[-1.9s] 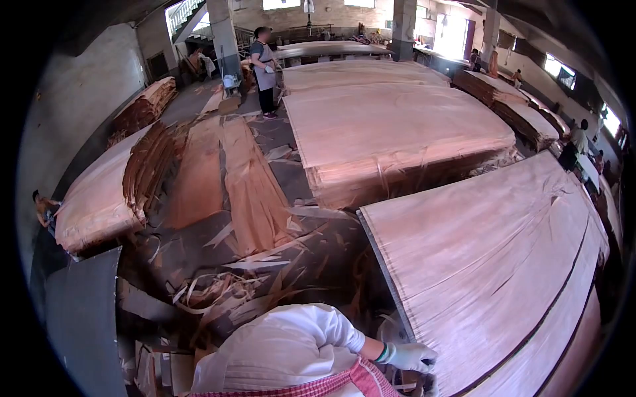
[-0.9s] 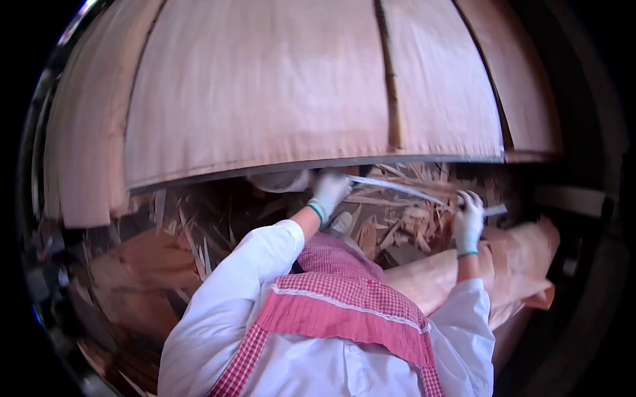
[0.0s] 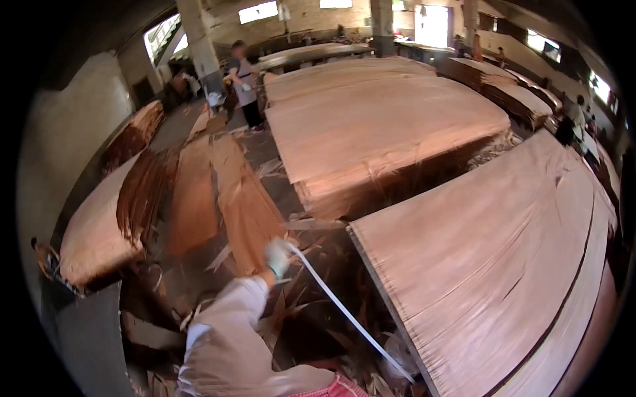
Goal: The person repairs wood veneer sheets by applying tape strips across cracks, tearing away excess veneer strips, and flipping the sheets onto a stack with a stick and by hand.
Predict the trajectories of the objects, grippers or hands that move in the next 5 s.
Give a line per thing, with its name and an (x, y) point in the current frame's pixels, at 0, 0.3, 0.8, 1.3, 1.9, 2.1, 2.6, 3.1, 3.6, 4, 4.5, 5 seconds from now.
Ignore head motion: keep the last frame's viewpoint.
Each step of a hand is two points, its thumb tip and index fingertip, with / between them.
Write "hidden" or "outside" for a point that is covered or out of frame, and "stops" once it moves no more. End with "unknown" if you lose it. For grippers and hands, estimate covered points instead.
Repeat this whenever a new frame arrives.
long white tape strip: (343, 308) (245, 244) (255, 246) (266, 217) (319, 160) (337, 147) (401, 145) (461, 121) (507, 127) (530, 156) (542, 159) (552, 131)
dark flat knife: hidden hidden hidden (281, 206) (327, 157) (347, 144) (418, 144) (470, 121) (517, 130) (555, 161) (558, 168) (559, 138)
left hand: (290, 244)/(291, 249) (245, 267)/(244, 268) (254, 243)/(255, 235) (280, 178)/(282, 172) (271, 202)/(268, 205) (296, 185)/(293, 188) (381, 150)/(380, 153) (417, 145)/(415, 146) (484, 110)/(483, 110) (529, 120)/(530, 121) (539, 131)/(539, 134) (554, 142)/(557, 143)
right hand: (418, 395)/(425, 394) (393, 373)/(397, 372) (261, 252)/(266, 248) (276, 205)/(278, 210) (323, 156)/(324, 159) (343, 143)/(343, 146) (417, 142)/(416, 144) (469, 119)/(467, 121) (523, 128)/(522, 130) (563, 158)/(562, 160) (565, 168)/(564, 171) (564, 140)/(562, 141)

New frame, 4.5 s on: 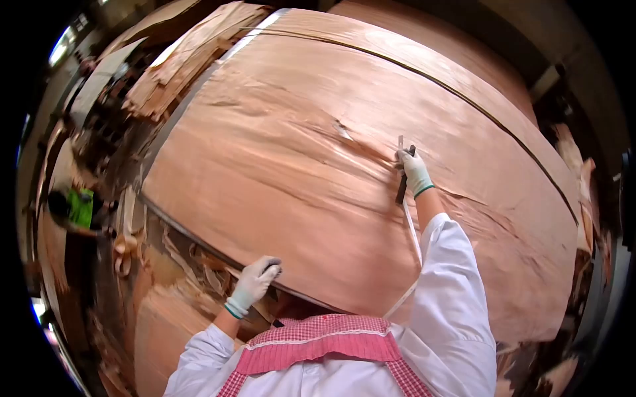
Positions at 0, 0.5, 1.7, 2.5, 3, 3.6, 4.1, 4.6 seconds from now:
long white tape strip: (414, 243) (355, 227) (221, 140) (222, 121) (222, 119) (231, 137) (231, 138) (236, 157)
dark flat knife: (404, 179) (356, 174) (226, 106) (231, 90) (239, 82) (271, 94) (272, 98) (289, 102)
left hand: (276, 266)/(279, 262) (233, 170)/(229, 152) (216, 68)/(215, 66) (215, 66)/(218, 59) (232, 72)/(234, 69) (245, 74)/(252, 65) (267, 86)/(277, 72) (267, 88)/(277, 83)
right hand: (400, 149)/(398, 151) (347, 144)/(347, 151) (227, 92)/(228, 95) (234, 77)/(234, 79) (240, 69)/(239, 74) (271, 79)/(271, 84) (278, 82)/(276, 85) (287, 87)/(298, 93)

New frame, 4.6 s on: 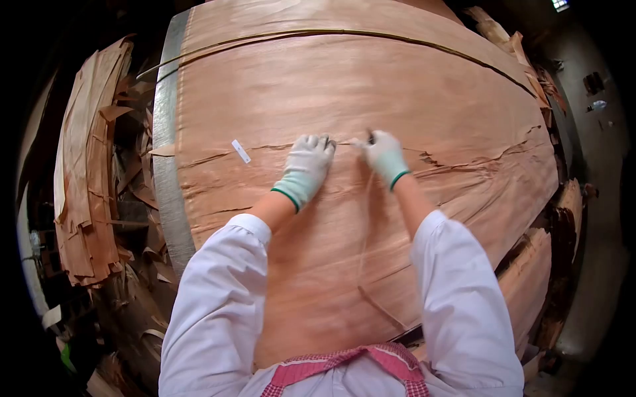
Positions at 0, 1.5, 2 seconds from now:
long white tape strip: (363, 266) (372, 312) hidden
dark flat knife: (375, 162) (362, 227) (490, 248)
left hand: (323, 156)/(330, 140) (329, 212)/(334, 192) (338, 216)/(344, 198)
right hand: (355, 142)/(368, 141) (339, 200)/(339, 204) (503, 222)/(502, 222)

